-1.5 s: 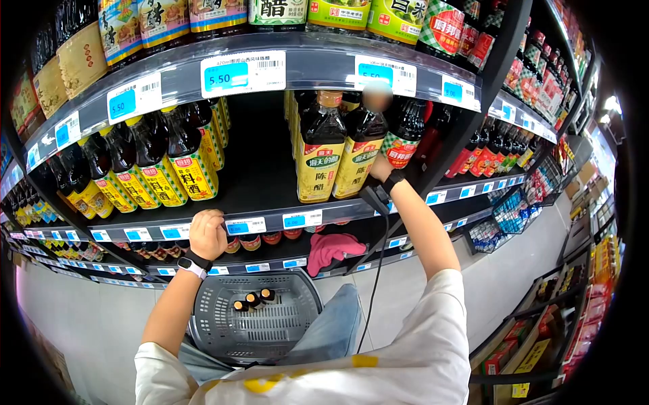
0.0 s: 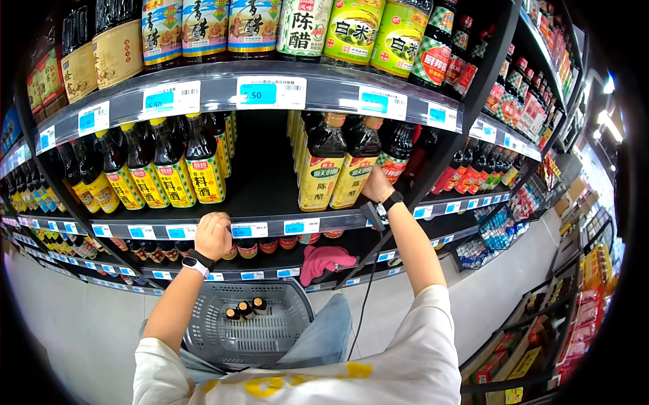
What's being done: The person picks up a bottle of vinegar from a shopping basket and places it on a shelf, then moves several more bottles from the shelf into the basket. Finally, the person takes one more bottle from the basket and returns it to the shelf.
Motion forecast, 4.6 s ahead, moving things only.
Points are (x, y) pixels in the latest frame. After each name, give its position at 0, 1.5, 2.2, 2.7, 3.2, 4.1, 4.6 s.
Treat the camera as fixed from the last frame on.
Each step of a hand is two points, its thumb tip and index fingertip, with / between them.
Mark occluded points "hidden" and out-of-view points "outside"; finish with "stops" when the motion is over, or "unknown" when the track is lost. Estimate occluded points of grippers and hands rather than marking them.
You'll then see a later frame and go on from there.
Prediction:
dark vinegar bottle with yellow label: (321, 166) (320, 164) (308, 162) (307, 162) (314, 164) (349, 157) (346, 156)
dark vinegar bottle with yellow label: (357, 165) (355, 165) (348, 160) (344, 149) (345, 149) hidden hidden
left hand: (223, 224)/(227, 220) (312, 207)/(295, 168) (309, 207)/(292, 168) (305, 208)/(293, 173) (300, 209)/(295, 171) (302, 210)/(294, 175) (302, 209)/(290, 174)
right hand: (364, 153)/(345, 154) (330, 190)/(344, 163) (330, 188)/(354, 144) (332, 171)/(342, 141) (347, 167)/(365, 150) (333, 174)/(367, 148) (330, 169)/(365, 144)

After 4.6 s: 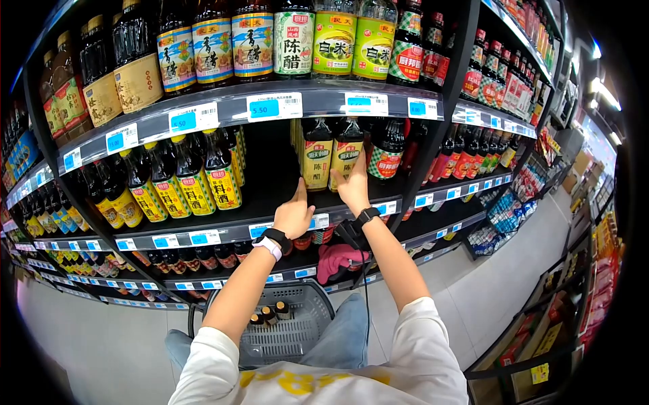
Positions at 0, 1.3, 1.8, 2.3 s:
right hand: (332, 168)/(360, 143) (336, 171)/(354, 146) (332, 174)/(349, 152) (331, 176)/(350, 151)

